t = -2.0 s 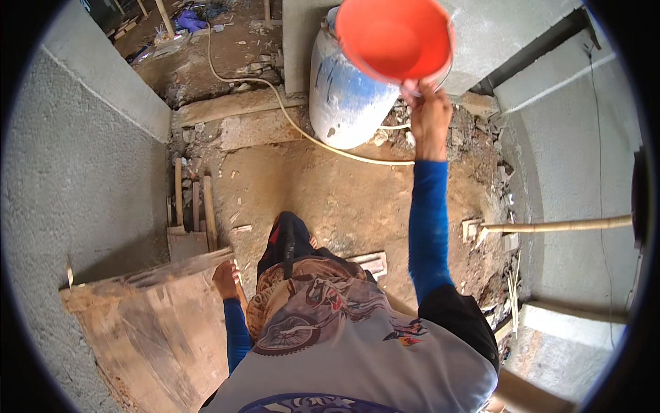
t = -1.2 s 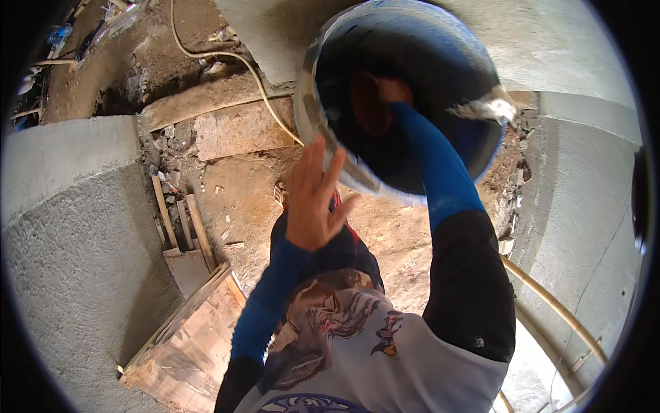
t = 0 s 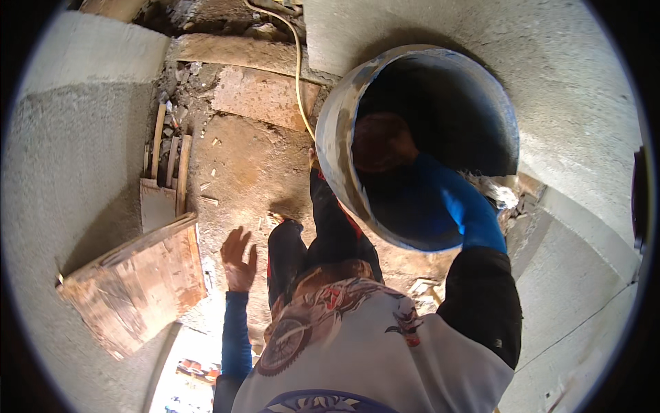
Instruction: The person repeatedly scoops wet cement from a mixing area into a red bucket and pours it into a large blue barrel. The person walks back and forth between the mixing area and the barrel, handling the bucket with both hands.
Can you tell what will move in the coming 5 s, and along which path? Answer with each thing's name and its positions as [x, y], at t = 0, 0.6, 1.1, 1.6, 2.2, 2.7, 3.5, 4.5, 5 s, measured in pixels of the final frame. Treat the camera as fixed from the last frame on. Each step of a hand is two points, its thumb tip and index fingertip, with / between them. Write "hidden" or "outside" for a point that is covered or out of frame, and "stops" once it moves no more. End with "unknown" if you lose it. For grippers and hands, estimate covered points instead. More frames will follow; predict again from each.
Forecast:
red plastic bucket with wire handle: [379, 142] [448, 173] [410, 236] [186, 298] [182, 331] [187, 361] [190, 377] [176, 381] [177, 383]
left hand: [254, 247]/[248, 234] [281, 285]/[275, 283] [279, 305]/[273, 303] [247, 322]/[248, 321] [278, 340]/[281, 338] [270, 366]/[273, 364] [240, 386]/[243, 385] [179, 378]/[180, 374] [178, 379]/[176, 377]
right hand: [388, 143]/[385, 129] [578, 151]/[563, 121] unknown

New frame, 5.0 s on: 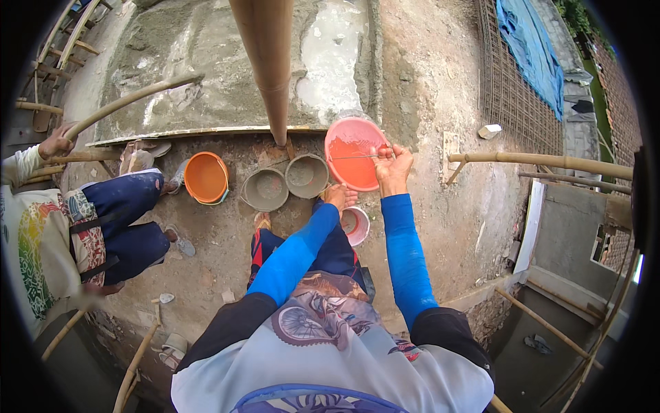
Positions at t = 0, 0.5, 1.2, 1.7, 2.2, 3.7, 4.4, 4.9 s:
red plastic bucket with wire handle: [357, 154] [369, 117] [391, 110] [275, 179] [182, 213] [134, 301] [156, 351] [194, 412]
left hand: [344, 184]/[350, 188] [362, 119]/[370, 124] [367, 88]/[375, 83] [284, 210]/[289, 213] [243, 277]/[244, 275] [228, 341]/[228, 338] [254, 396]/[255, 394] [247, 408]/[247, 406]
right hand: [396, 145]/[394, 146] [395, 87]/[392, 86] [385, 58]/[384, 55] [290, 163]/[289, 158] [191, 199]/[187, 198] [129, 303]/[132, 299] [153, 355]/[153, 352] [194, 412]/[195, 411]

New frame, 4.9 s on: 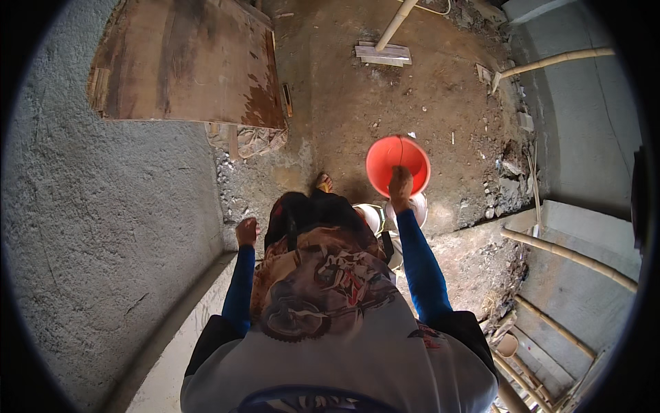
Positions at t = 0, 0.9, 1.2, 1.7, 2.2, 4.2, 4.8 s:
red plastic bucket with wire handle: [398, 166] outside outside outside outside outside outside
left hand: [255, 216]/[257, 216] outside outside outside outside outside outside
right hand: [397, 171]/[395, 172] outside outside outside outside outside unknown

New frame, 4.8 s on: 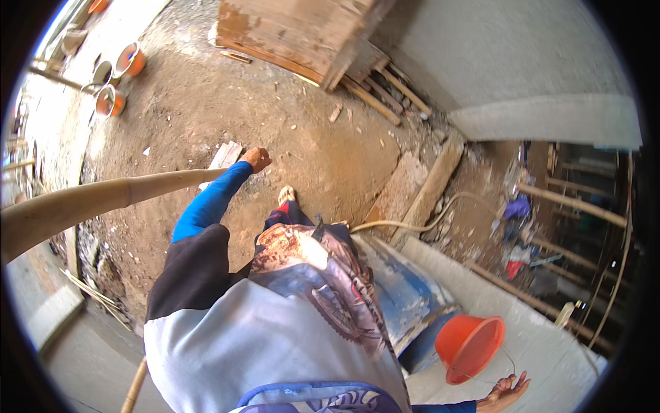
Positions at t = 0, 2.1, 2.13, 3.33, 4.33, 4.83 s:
red plastic bucket with wire handle: [469, 348] outside outside hidden hidden hidden
left hand: [269, 160]/[265, 158] [98, 72]/[99, 78] [98, 70]/[98, 76] unknown
right hand: [528, 379]/[524, 368] outside outside unknown

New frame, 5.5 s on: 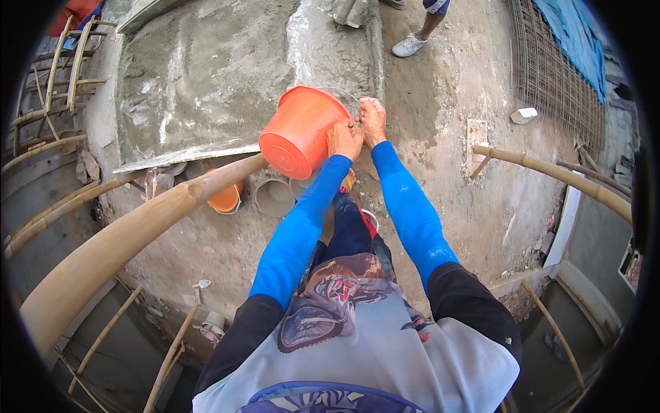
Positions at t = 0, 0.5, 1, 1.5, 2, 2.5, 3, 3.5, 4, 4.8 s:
red plastic bucket with wire handle: [303, 132] [290, 196] [399, 191] [388, 239] [330, 225] [369, 250] [266, 242] [219, 261] [289, 285] [192, 264]
left hand: [355, 130]/[352, 126] [337, 204]/[328, 188] [284, 298]/[284, 297] [310, 307]/[309, 305] [281, 304]/[281, 302] [312, 310]/[314, 310] [269, 318]/[272, 317] [246, 329]/[249, 326] [222, 320]/[224, 318] [252, 335]/[254, 332]
right hand: [363, 101]/[361, 101] [346, 158]/[344, 158] [394, 193]/[394, 193] [397, 231]/[406, 226] [355, 221]/[352, 219] [366, 237]/[370, 239] [266, 239]/[271, 238] [227, 260]/[230, 256] [285, 282]/[286, 282] [183, 259]/[185, 259]

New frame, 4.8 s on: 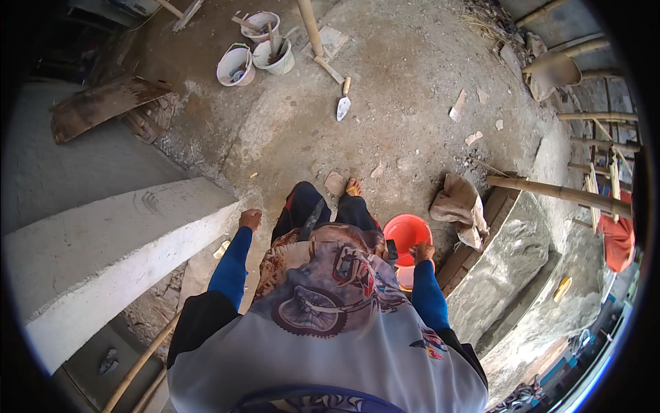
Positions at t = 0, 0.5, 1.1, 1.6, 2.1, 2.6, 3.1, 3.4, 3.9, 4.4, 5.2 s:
red plastic bucket with wire handle: [407, 240] [385, 93] [169, 41] [112, 66] [102, 49] [99, 27] [95, 0] outside outside [151, 2] [145, 5]
left hand: [261, 214]/[263, 213] [277, 224]/[281, 224] [168, 114]/[172, 115] [119, 90]/[124, 93] [104, 68]/[105, 68] [94, 42]/[95, 43] [99, 39]/[100, 39] [105, 30]/[105, 31] [110, 38]/[112, 38] [118, 13]/[118, 14] [123, 10]/[126, 10]
right hand: [421, 241]/[418, 243] [394, 87]/[395, 91] [173, 22]/[173, 26] [100, 63]/[100, 65] [103, 32]/[104, 32] [105, 11]/[107, 12] outside outside outside [147, 6]/[150, 5] [143, 6]/[145, 6]

